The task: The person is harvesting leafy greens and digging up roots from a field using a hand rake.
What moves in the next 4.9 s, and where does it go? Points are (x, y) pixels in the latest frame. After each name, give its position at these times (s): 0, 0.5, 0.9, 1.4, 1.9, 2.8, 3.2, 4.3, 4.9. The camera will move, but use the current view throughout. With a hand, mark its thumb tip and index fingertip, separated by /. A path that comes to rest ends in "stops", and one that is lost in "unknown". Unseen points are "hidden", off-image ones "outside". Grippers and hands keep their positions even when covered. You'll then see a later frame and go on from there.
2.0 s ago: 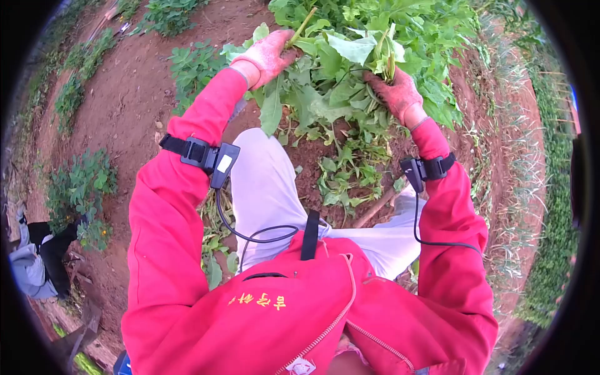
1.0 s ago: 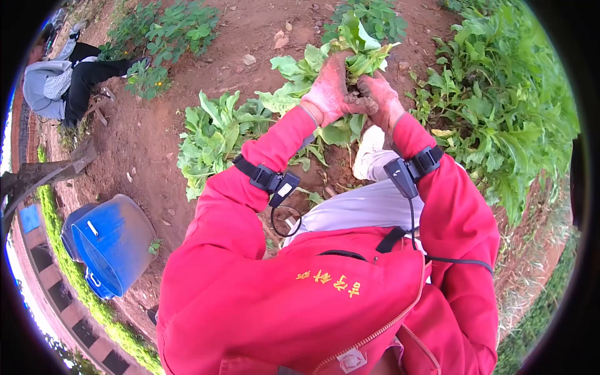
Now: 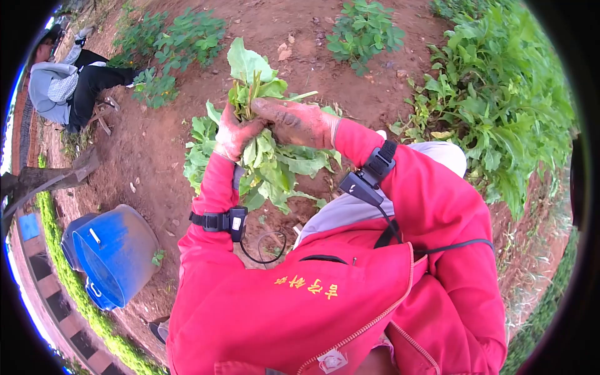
bunch of leafy greens: (261, 122) (248, 111) (165, 130) (229, 145) (229, 138) (228, 129) (260, 156) hidden hidden
left hand: (266, 119)/(253, 93) (226, 96)/(216, 84) (151, 122)/(133, 113) (252, 172)/(237, 151) (266, 129)/(256, 117) (257, 117)/(252, 104) (269, 85)/(263, 78) (445, 171)/(450, 171) (455, 140)/(451, 126)
right hand: (257, 103)/(241, 114) (313, 62)/(286, 80) (454, 35)/(425, 30) (524, 137)/(507, 125) (488, 188)/(477, 184) (458, 193)/(450, 194) (454, 202)/(454, 200) (504, 219)/(500, 216) (502, 215)/(498, 215)

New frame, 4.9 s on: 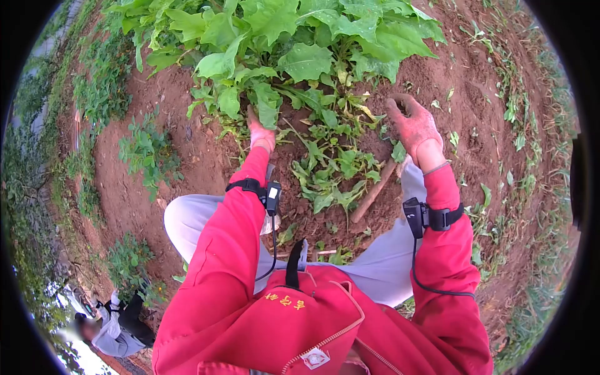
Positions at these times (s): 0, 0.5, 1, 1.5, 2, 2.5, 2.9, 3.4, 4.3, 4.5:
left hand: (265, 110)/(252, 102) (271, 89)/(267, 84) (283, 112)/(278, 112) (285, 156)/(274, 130) (211, 186)/(210, 173) (192, 176)/(193, 162) (194, 175)/(195, 161) (192, 175)/(194, 162) (199, 171)/(199, 156) (204, 169)/(205, 154)
right hand: (391, 103)/(394, 101) (387, 104)/(392, 102) (381, 105)/(385, 101) (340, 133)/(346, 123) (257, 135)/(255, 125) (292, 113)/(296, 110) (262, 106)/(270, 106) (258, 117)/(259, 112) (301, 89)/(305, 85) (273, 93)/(279, 90)

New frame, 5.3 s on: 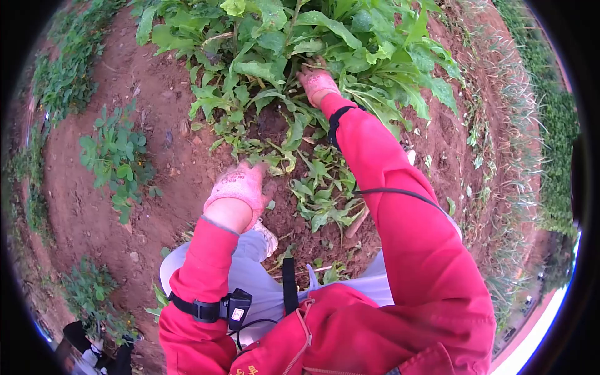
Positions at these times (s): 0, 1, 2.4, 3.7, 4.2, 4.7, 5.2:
bunch of long-stemmed greens: hidden hidden hidden (399, 92) (404, 100) (396, 119) (390, 119)
left hand: (270, 186)/(262, 165) (277, 190)/(269, 168) (281, 186)/(272, 164) (288, 183)/(279, 162) (289, 180)/(282, 161) (297, 181)/(292, 160) (300, 182)/(290, 162)
right hand: (309, 81)/(299, 71) (313, 114)/(322, 93) (348, 96)/(340, 82) (369, 81)/(365, 69) (379, 95)/(382, 89) (363, 111)/(371, 106) (363, 115)/(360, 110)

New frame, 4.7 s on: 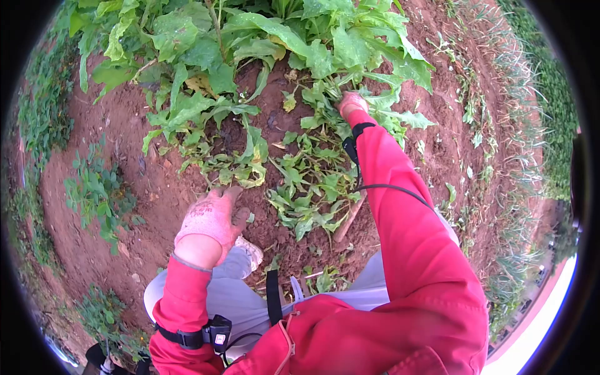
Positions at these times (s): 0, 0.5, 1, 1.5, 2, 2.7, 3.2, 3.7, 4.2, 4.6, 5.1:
bunch of long-stemmed greens: (375, 108) (367, 110) (356, 120) (316, 204) (338, 97) (339, 108) (320, 122) (287, 111) (294, 161) (281, 184) (197, 164)
left hand: (242, 214)/(236, 190) (244, 215)/(234, 192) (241, 222)/(233, 196) (236, 223)/(226, 196) (234, 214)/(225, 191) (241, 215)/(232, 190) (239, 219)/(231, 193) (224, 197)/(216, 176) (226, 209)/(219, 191) (230, 197)/(210, 158) (244, 170)/(230, 135)
right hand: (335, 104)/(346, 97) (334, 109)/(332, 104) (330, 140)/(331, 130) (291, 230)/(292, 213) (344, 78)/(340, 69) (348, 102)/(346, 97) (305, 111)/(299, 99) (289, 96)/(287, 79) (295, 126)/(302, 91) (282, 140)/(289, 108) (188, 154)/(201, 128)

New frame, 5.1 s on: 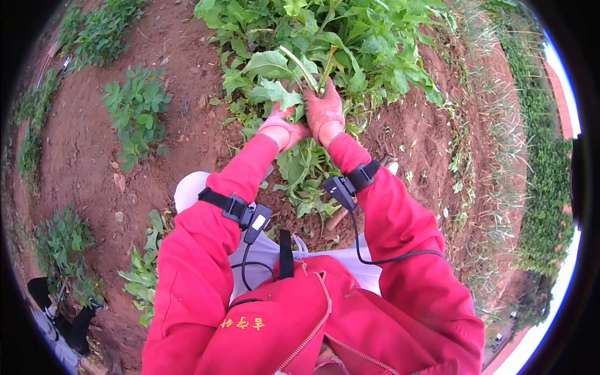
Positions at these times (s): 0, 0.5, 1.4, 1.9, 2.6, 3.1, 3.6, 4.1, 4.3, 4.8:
bunch of long-stemmed greens: (292, 98) (174, 72) (131, 294) (122, 332) (152, 302) hidden hidden hidden hidden hidden
thin brown root: hidden hidden hidden hidden hidden hidden hidden hidden (317, 193) (312, 171)
left hand: (311, 119)/(304, 98) (202, 82)/(194, 70) (145, 287)/(134, 271) (132, 325)/(120, 320) (147, 277)/(137, 269) (228, 119)/(217, 107) (305, 214)/(300, 210) (319, 194)/(313, 192) (319, 211)/(313, 207) (319, 174)/(314, 172)
right hand: (305, 85)/(313, 78) (186, 50)/(188, 45) (128, 278)/(130, 274) (105, 297)/(103, 281) (369, 154)/(359, 147) (421, 145)/(415, 139) (429, 144)/(425, 137) (424, 160)/(424, 150) (428, 151)/(422, 148) (418, 149)/(414, 144)

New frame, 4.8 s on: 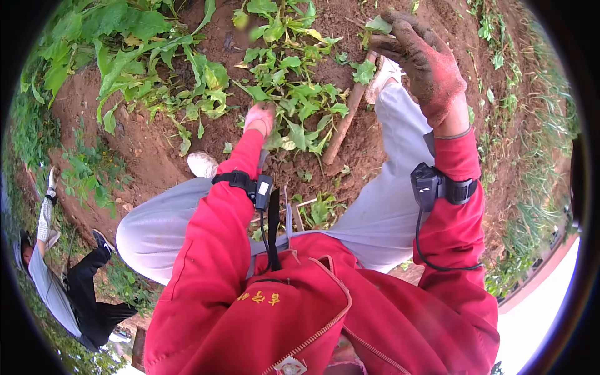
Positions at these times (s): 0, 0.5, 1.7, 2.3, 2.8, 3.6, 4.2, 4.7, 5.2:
thin brown root: (268, 108) (276, 91) (283, 83) (247, 110) hidden hidden (227, 97) hidden hidden
handful of wilted leaf scraps: hidden hidden (254, 106) (254, 106) (256, 104) (248, 119) (248, 120) (254, 114) (260, 125)
left hand: (278, 108)/(274, 106) (279, 100)/(278, 97) (289, 91)/(290, 87) (255, 154)/(253, 148) (266, 120)/(264, 112) (240, 131)/(240, 130) (189, 100)/(188, 99) (245, 127)/(243, 121) (239, 110)/(214, 92)
right hand: (397, 29)/(387, 19) (328, 90)/(331, 84) (371, 24)/(366, 20) (354, 26)/(352, 19) (337, 18)/(334, 11) (308, 22)/(309, 16) (313, 18)/(315, 11) (320, 18)/(320, 11) (333, 21)/(332, 13)

